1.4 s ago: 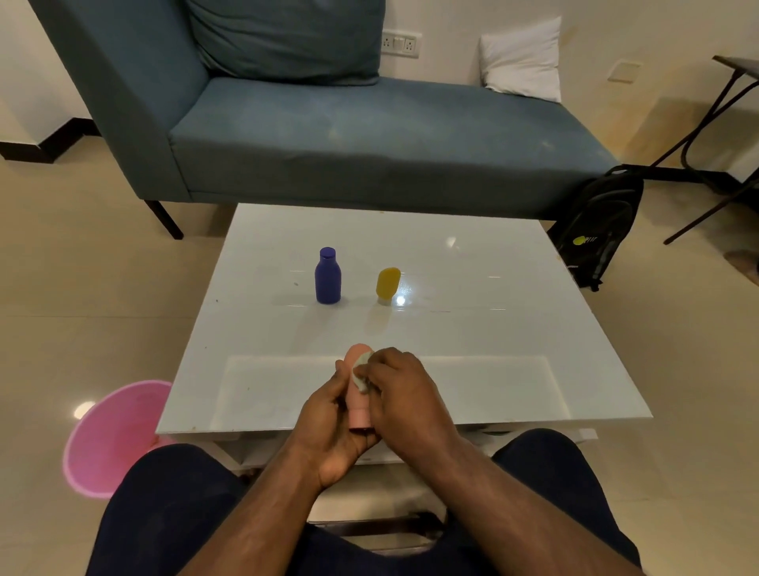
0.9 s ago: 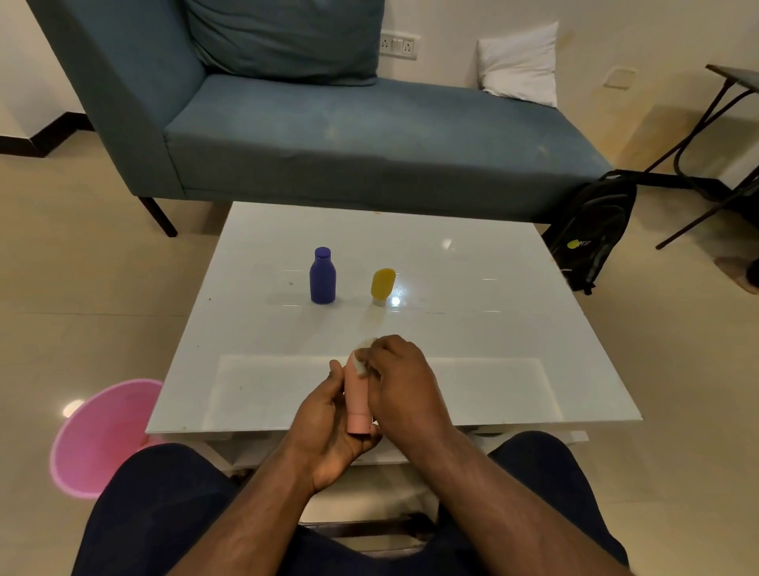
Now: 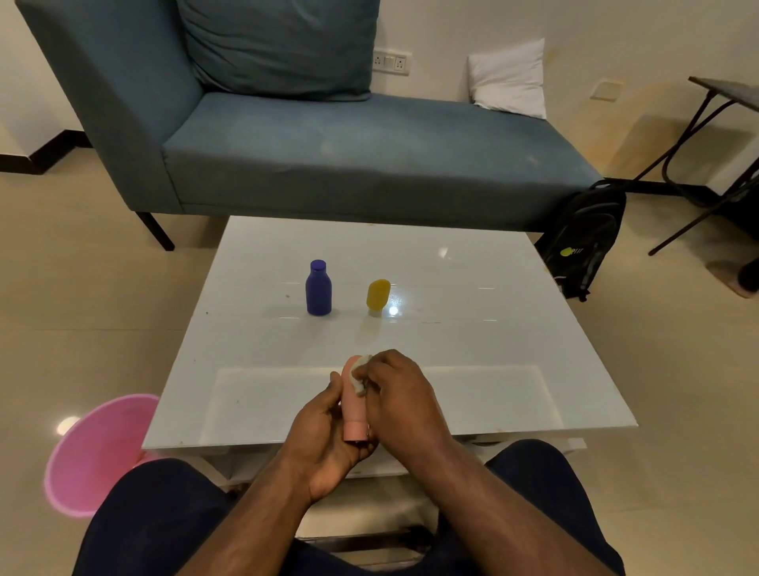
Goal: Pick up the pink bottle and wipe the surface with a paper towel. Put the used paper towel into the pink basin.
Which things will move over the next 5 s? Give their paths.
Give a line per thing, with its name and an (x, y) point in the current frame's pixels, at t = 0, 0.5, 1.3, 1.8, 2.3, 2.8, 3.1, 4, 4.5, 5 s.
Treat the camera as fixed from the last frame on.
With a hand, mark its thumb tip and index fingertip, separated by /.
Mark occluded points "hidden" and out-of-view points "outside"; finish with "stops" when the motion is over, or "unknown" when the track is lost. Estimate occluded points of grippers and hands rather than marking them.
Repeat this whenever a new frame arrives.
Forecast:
pink bottle: (353, 401) (360, 375) (372, 373) (363, 344) (399, 348) (421, 333) (429, 305) (433, 297) stops
white paper towel: (359, 374) (358, 376) (378, 338) (363, 369) (430, 345) (440, 339) (445, 332) (449, 331) (443, 336) (425, 346)
left hand: (338, 379)/(371, 384) (347, 358)/(379, 368) (361, 339)/(387, 349) (350, 332)/(377, 348) (396, 341)/(385, 335) (422, 328)/(414, 318) (423, 307)/(424, 295) (431, 300)/(430, 287) (441, 329)/(437, 333) (413, 333)/(416, 332)
right hand: (358, 388)/(352, 370) (355, 387)/(349, 368) (381, 342)/(376, 328) (376, 382)/(360, 366) (437, 343)/(427, 335) (447, 331)/(444, 322) (451, 326)/(450, 320) (454, 328)/(454, 319) (446, 330)/(447, 321) (429, 334)/(436, 323)

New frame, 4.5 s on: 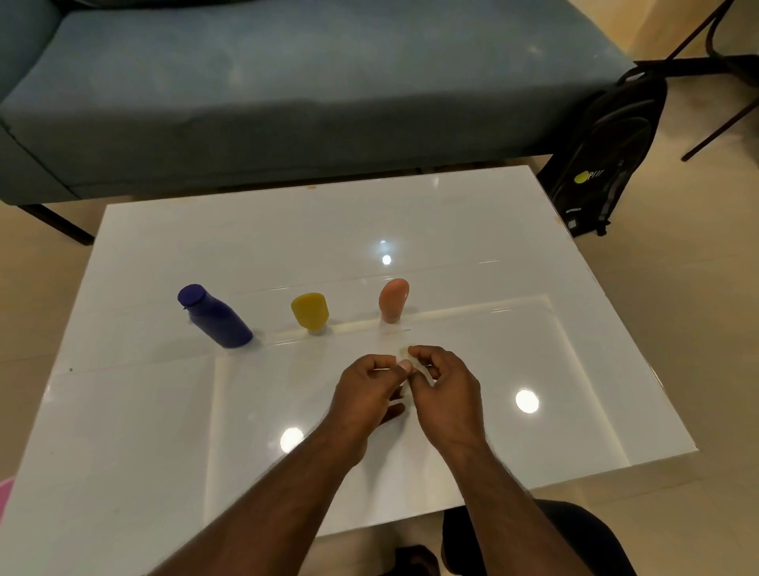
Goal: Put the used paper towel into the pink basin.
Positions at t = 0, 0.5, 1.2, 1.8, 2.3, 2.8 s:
white paper towel: (408, 371) (380, 395) (363, 402) (241, 424) outside outside
left hand: (405, 361)/(401, 363) (361, 375)/(368, 369) (343, 396)/(334, 368) (216, 431)/(218, 414) outside outside
right hand: (411, 364)/(413, 347) (382, 382)/(393, 356) (379, 398)/(387, 365) (249, 421)/(276, 368) outside outside

